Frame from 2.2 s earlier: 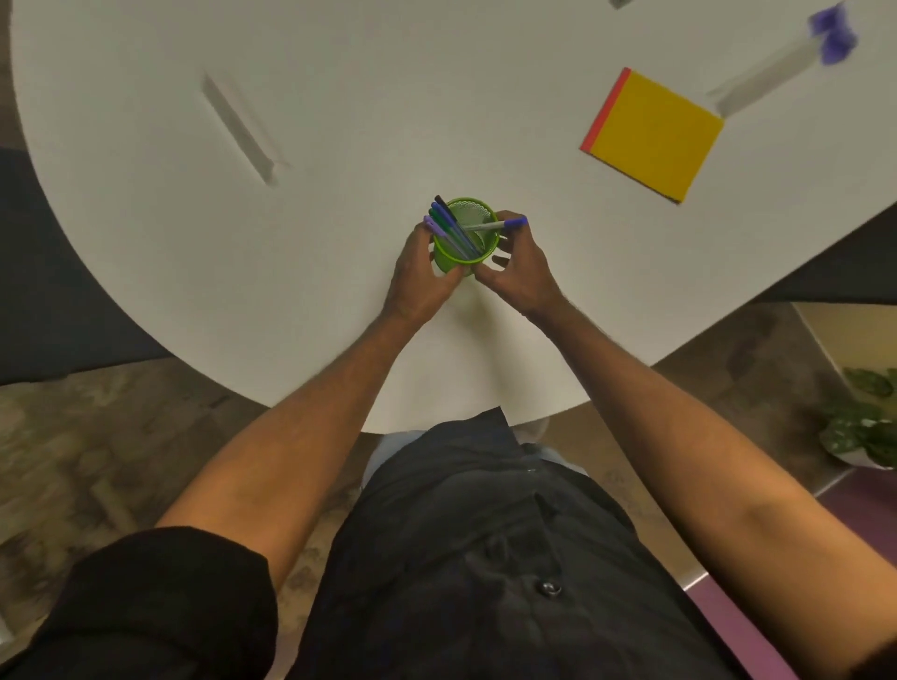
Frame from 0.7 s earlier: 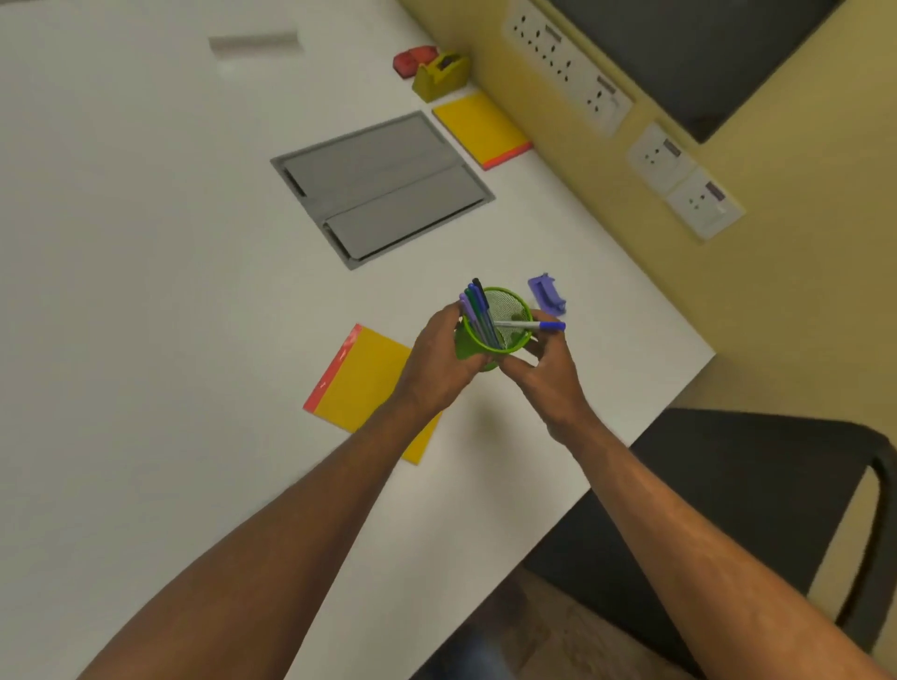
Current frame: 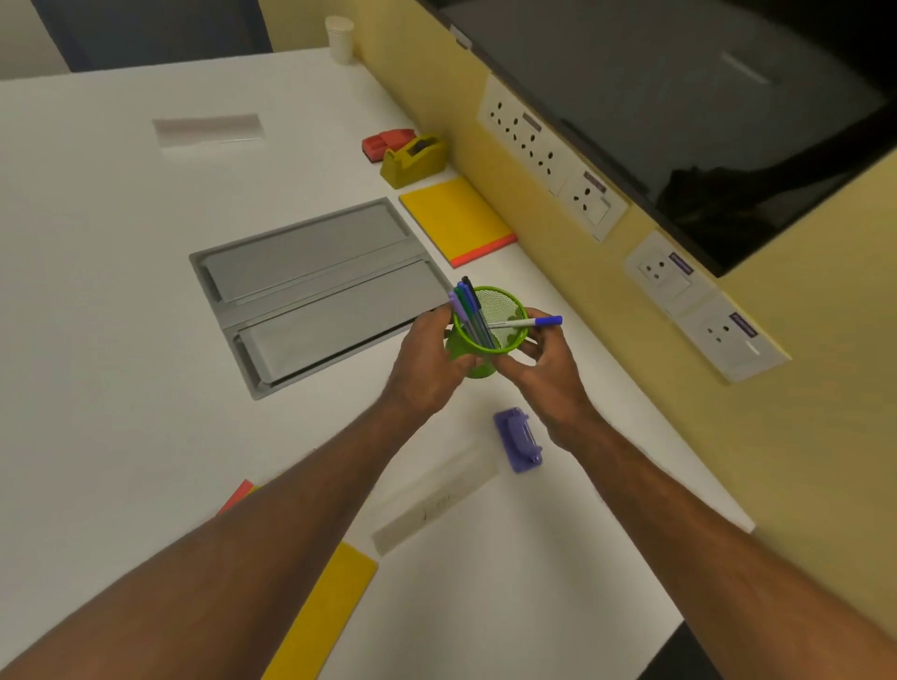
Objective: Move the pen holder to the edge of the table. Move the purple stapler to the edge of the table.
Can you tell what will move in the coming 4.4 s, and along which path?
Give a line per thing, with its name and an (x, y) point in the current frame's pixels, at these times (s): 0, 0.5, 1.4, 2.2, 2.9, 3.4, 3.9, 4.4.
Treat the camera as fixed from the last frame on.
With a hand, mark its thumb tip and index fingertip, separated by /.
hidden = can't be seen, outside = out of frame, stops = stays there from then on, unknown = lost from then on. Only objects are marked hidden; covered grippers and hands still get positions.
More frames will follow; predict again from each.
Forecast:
green mesh pen holder with pens: (485, 329) (512, 273) (520, 259) (516, 266) stops
purple stapler (hole punch): (517, 439) (517, 439) (517, 439) (517, 439) (519, 437) (498, 359) (473, 300) (472, 290)
left hand: (491, 351)/(471, 308) (509, 288)/(498, 253) (512, 275)/(500, 244) (515, 410)/(508, 393) (514, 419)/(510, 414) (488, 356)/(485, 338) (450, 330)/(438, 300) (444, 333)/(431, 305)
right hand: (484, 352)/(511, 311) (510, 282)/(531, 263) (521, 271)/(537, 256) (530, 430)/(550, 412) (519, 455)/(531, 440) (504, 372)/(510, 360) (481, 311)/(485, 300) (482, 299)/(486, 291)

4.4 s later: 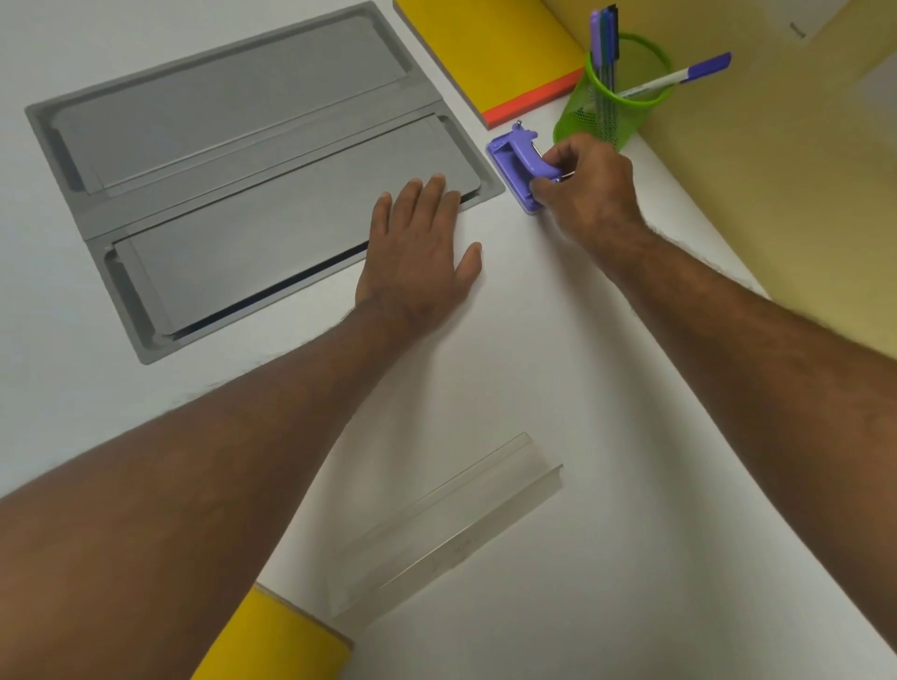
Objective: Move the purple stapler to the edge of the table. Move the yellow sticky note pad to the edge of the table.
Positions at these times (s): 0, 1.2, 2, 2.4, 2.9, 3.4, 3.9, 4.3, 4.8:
yellow note pad with red binding: (273, 642) (273, 642) (261, 588) (238, 594) (164, 578) (246, 485) (302, 402) (435, 204) (463, 27)
left hand: (471, 244)/(448, 193) (184, 557)/(162, 484) outside/(4, 635) outside outside outside (172, 286)/(195, 290) (147, 292)/(128, 271) (220, 314)/(195, 255)
right hand: (539, 181)/(547, 166) (522, 565)/(564, 507) outside outside outside (268, 513)/(336, 406) (351, 442)/(348, 405) (476, 269)/(479, 252) (457, 78)/(475, 83)

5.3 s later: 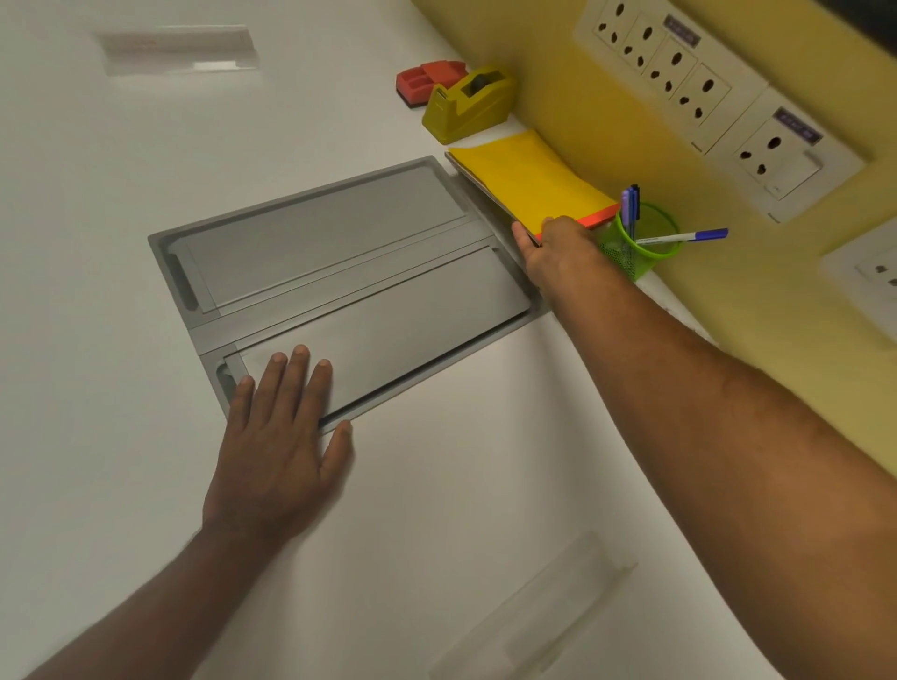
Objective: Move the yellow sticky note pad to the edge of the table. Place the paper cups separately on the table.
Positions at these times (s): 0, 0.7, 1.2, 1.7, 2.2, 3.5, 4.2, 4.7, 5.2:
left hand: (340, 426)/(319, 366) (339, 425)/(319, 366) (338, 427)/(317, 367) (338, 424)/(316, 366) (338, 424)/(316, 366) (321, 488)/(291, 419) outside unknown
right hand: (586, 281)/(522, 243) (512, 218)/(523, 219) (493, 215)/(511, 195) (509, 222)/(517, 206) (520, 223)/(518, 205) (520, 424)/(529, 373) outside unknown

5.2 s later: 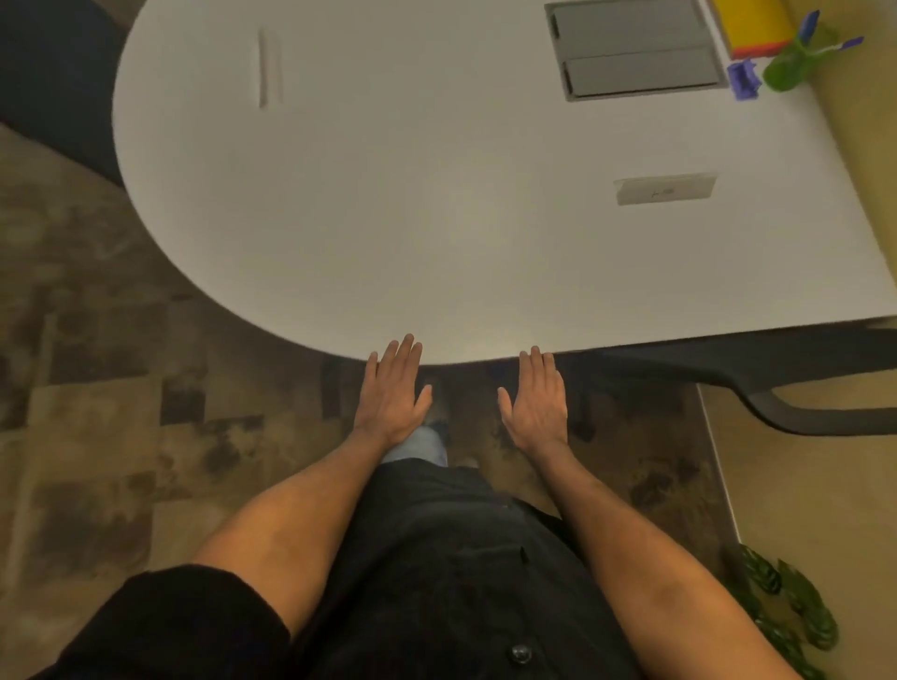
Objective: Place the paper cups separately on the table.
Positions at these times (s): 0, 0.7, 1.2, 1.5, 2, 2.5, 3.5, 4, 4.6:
left hand: (430, 386)/(415, 342) (185, 445)/(149, 412) (3, 463)/outside outside outside outside outside outside outside
right hand: (503, 387)/(531, 353) (276, 402)/(289, 357) (67, 402)/(78, 360) outside/(12, 318) outside outside outside outside outside

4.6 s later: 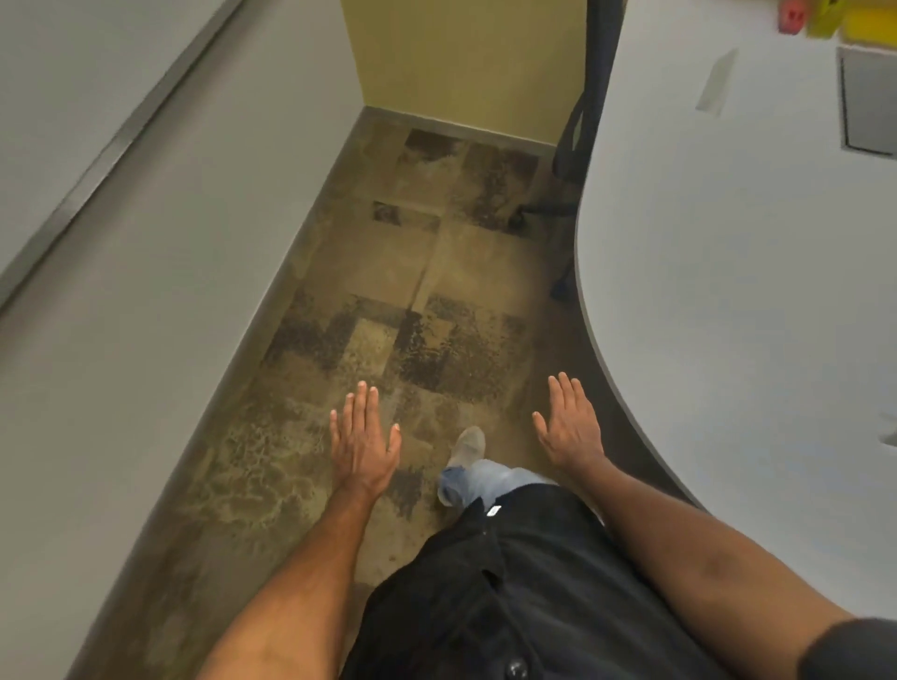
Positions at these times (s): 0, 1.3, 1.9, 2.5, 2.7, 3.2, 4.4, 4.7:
left hand: (394, 428)/(367, 392) (537, 116)/(547, 95) (657, 63)/(670, 43) outside outside outside outside (696, 1)/outside
right hand: (540, 412)/(559, 378) (599, 158)/(631, 156) (680, 96)/(710, 96) (699, 19)/(723, 16) outside outside outside outside

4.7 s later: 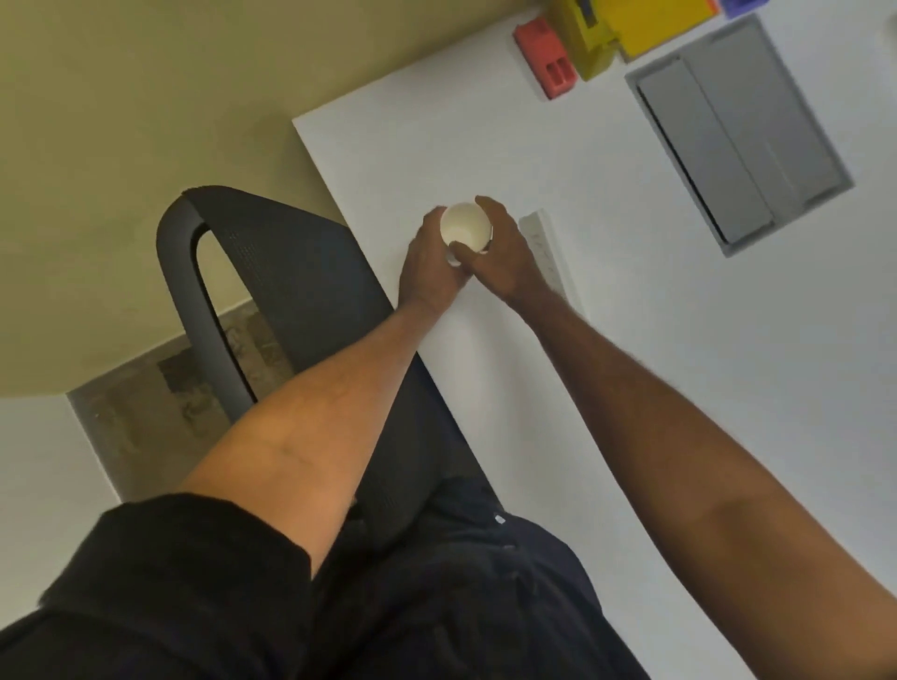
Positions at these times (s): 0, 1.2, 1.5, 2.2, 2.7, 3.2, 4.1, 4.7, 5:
white paper cup: (465, 229) (580, 546) (605, 538) (618, 364) (594, 348) (592, 351) (592, 351) (592, 351) hidden
white paper cup: hidden hidden (557, 544) (545, 456) (540, 428) (553, 430) outside outside outside
white paper cup: hidden hidden (548, 555) (540, 463) (536, 435) (548, 437) outside outside outside
left hand: (479, 261)/(444, 214) (598, 586)/(583, 531) (590, 560)/(573, 521) (566, 484)/(539, 433) (560, 457)/(533, 406) (572, 460)/(546, 406) outside outside outside
right hand: (452, 247)/(481, 203) (558, 580)/(598, 526) (595, 575)/(626, 516) (600, 380)/(640, 353) (576, 363)/(620, 335) (603, 398)/(663, 382) outside/(699, 669) outside outside

